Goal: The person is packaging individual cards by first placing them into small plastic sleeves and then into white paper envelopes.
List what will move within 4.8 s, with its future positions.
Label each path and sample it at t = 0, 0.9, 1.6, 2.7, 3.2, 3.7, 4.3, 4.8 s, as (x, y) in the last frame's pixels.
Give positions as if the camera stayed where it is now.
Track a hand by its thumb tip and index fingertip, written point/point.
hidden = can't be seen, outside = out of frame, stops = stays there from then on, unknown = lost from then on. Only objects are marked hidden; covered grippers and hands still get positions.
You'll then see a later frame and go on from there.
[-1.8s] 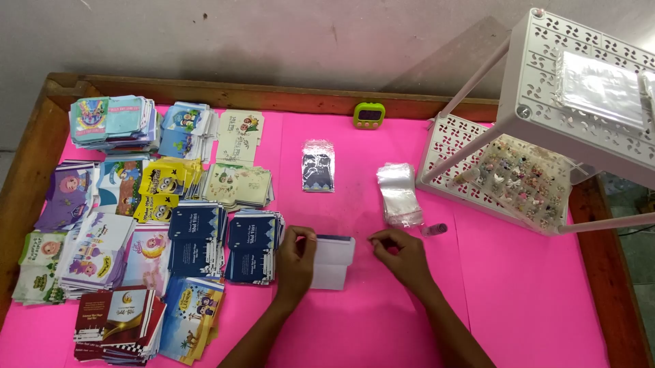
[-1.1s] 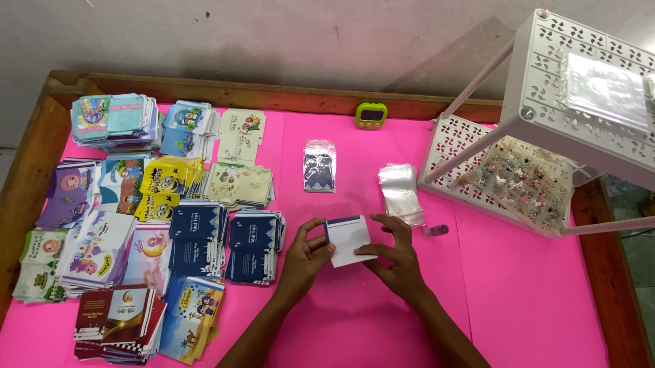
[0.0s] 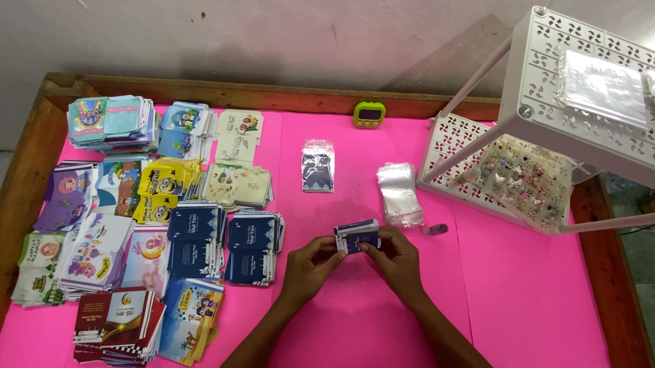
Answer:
navy printed paper envelope: (357, 237) (361, 237) (349, 235) (352, 264) (353, 262) (353, 238) (340, 227) (353, 245)
left hand: (344, 253)/(341, 240) (345, 253)/(342, 243) (332, 245)/(331, 239) (339, 247)/(340, 248) (338, 245)/(338, 246) (336, 243)/(336, 245) (323, 240)/(321, 236) (336, 248)/(332, 231)
right hand: (364, 245)/(369, 238) (352, 256)/(367, 228) (393, 228)/(402, 208) (361, 257)/(359, 253) (364, 249)/(360, 240) (354, 253)/(365, 221) (379, 238)/(387, 219) (388, 227)/(395, 204)

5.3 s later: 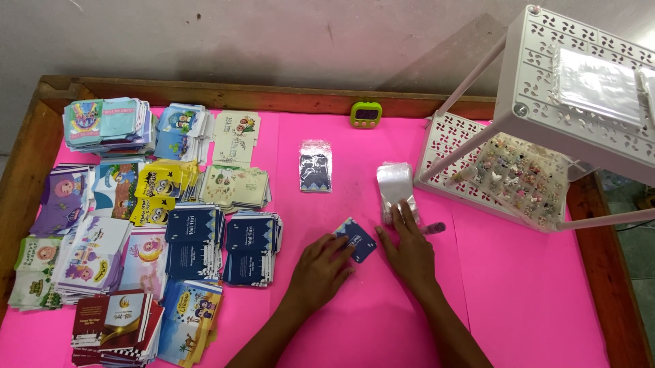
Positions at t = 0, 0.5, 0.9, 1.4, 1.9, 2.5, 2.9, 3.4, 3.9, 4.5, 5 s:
navy printed paper envelope: (355, 239) (356, 233) (356, 233) (355, 234) (356, 238) (343, 258) (344, 255) (340, 241) (340, 242) (349, 240) (350, 240)
clear plastic sleeve: (396, 191) (378, 193) (329, 247) (323, 244) (318, 241) (333, 252) (343, 256) (347, 251) (349, 248) (356, 252) (357, 249)
left hand: (351, 267)/(352, 247) (346, 256)/(348, 236) (320, 238)/(328, 230) (318, 235)/(323, 229) (313, 234)/(318, 226) (323, 240)/(329, 234) (335, 248)/(339, 237) (320, 239)/(320, 238) (337, 249)/(336, 240) (335, 249)/(334, 243) (337, 251)/(334, 248)
right hand: (379, 230)/(393, 205) (373, 239)/(388, 208) (352, 260)/(344, 249) (354, 253)/(370, 230) (365, 244)/(363, 238) (353, 260)/(349, 253) (356, 259)/(354, 252) (359, 255)/(358, 243) (362, 252)/(363, 244) (363, 251)/(364, 242) (357, 255)/(363, 252)

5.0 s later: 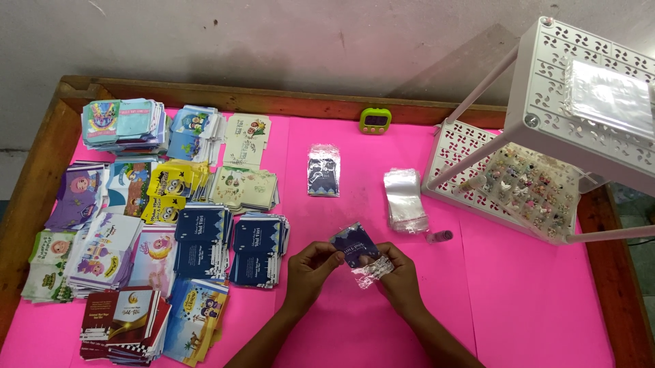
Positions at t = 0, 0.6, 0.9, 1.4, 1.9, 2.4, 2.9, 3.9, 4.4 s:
navy printed paper envelope: (355, 245) (358, 243) (358, 244) (355, 245) (343, 234) (357, 240) (357, 247) (355, 239) (354, 259)
clear plastic sleeve: (362, 256) (363, 255) (363, 255) (361, 255) (350, 228) (357, 231) (359, 236) (354, 228) (358, 248)
left hand: (342, 256)/(339, 254) (344, 258)/(343, 255) (344, 258)/(346, 251) (344, 260)/(341, 249) (326, 246)/(323, 238) (340, 254)/(340, 249) (340, 255)/(340, 255) (339, 252)/(338, 249) (346, 260)/(348, 254)
right hand: (362, 261)/(368, 258) (365, 260)/(368, 250) (366, 260)/(370, 253) (366, 259)/(370, 252) (393, 237)/(376, 238) (366, 256)/(366, 255) (360, 262)/(362, 253) (363, 257)/(363, 256) (375, 253)/(379, 231)

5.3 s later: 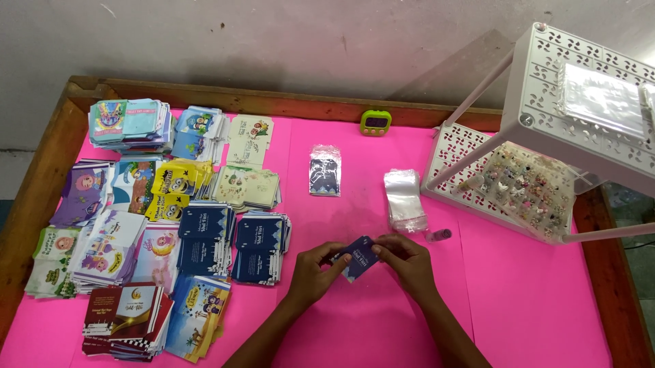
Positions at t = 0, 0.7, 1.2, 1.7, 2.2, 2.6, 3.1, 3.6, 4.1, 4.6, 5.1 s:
navy printed paper envelope: (357, 259) (363, 245) (362, 246) (362, 245) (360, 243) (361, 244) (360, 253) (361, 260) (357, 248) (359, 242) (357, 241)
clear plastic sleeve: (364, 252) (373, 243) (372, 244) (372, 243) (371, 241) (371, 242) (367, 249) (364, 255) (357, 239) (358, 234) (357, 234)
left hand: (350, 257)/(350, 247) (342, 248)/(343, 244) (338, 246)/(340, 242) (338, 247)/(341, 244) (337, 246)/(339, 236) (341, 250)/(343, 241) (341, 252)/(344, 242) (350, 261)/(351, 252) (341, 251)/(342, 242) (349, 259)/(349, 252) (343, 252)/(342, 245)
right hand: (376, 250)/(375, 241) (382, 240)/(387, 234) (378, 242)/(383, 238) (378, 242)/(382, 231) (381, 241)/(384, 229) (380, 241)/(384, 230) (376, 247)/(377, 239) (376, 251)/(370, 246) (373, 249)/(369, 245) (374, 246)/(371, 243) (360, 256)/(361, 248)

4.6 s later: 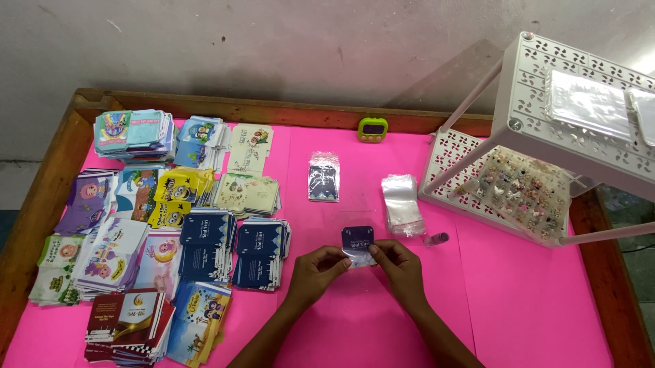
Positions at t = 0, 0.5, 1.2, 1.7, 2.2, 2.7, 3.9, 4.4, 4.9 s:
navy printed paper envelope: (358, 246) (356, 245) (356, 241) (342, 221) (322, 184) stops
clear plastic sleeve: (357, 238) (356, 238) (355, 232) (343, 214) (321, 179) stops
navy printed paper envelope: (259, 256) (259, 256) (259, 256) (259, 256) (259, 256) (259, 256) (259, 256) (259, 246) (304, 233)
left hand: (349, 264)/(348, 256) (342, 256)/(341, 250) (345, 257)/(343, 248) (330, 238)/(328, 228) (312, 198)/(308, 190) (319, 198)/(310, 192) (327, 210)/(326, 196) (285, 244)/(265, 239) (290, 239)/(291, 240)
right hand: (373, 250)/(371, 247) (360, 260)/(361, 253) (360, 259)/(367, 243) (350, 242)/(356, 232) (337, 202)/(340, 195) (332, 207)/(344, 186) (344, 232)/(346, 215) (356, 274)/(353, 255) (357, 276)/(355, 260)

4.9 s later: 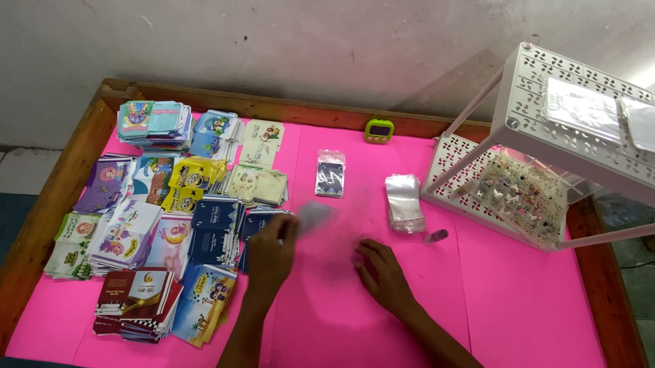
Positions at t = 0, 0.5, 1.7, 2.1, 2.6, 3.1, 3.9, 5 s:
navy printed paper envelope: (310, 219) (350, 259) (341, 241) (342, 241) (340, 242) (339, 243) (343, 242) (346, 244)
small glue stick: (437, 236) (437, 236) (375, 265) (359, 283) (367, 247) (362, 241) (358, 285) (375, 274)
left hand: (296, 223)/(297, 224) (353, 237)/(353, 219) (349, 256)/(357, 244) (346, 255)/(355, 244) (347, 251)/(354, 246) (346, 253)/(353, 249) (348, 255)/(347, 233) (340, 261)/(358, 251)
right hand: (358, 264)/(357, 248) (420, 231)/(461, 229) (367, 261)/(370, 251) (351, 279)/(352, 270) (359, 245)/(360, 237) (354, 238)/(355, 232) (349, 281)/(347, 275) (365, 273)/(365, 267)

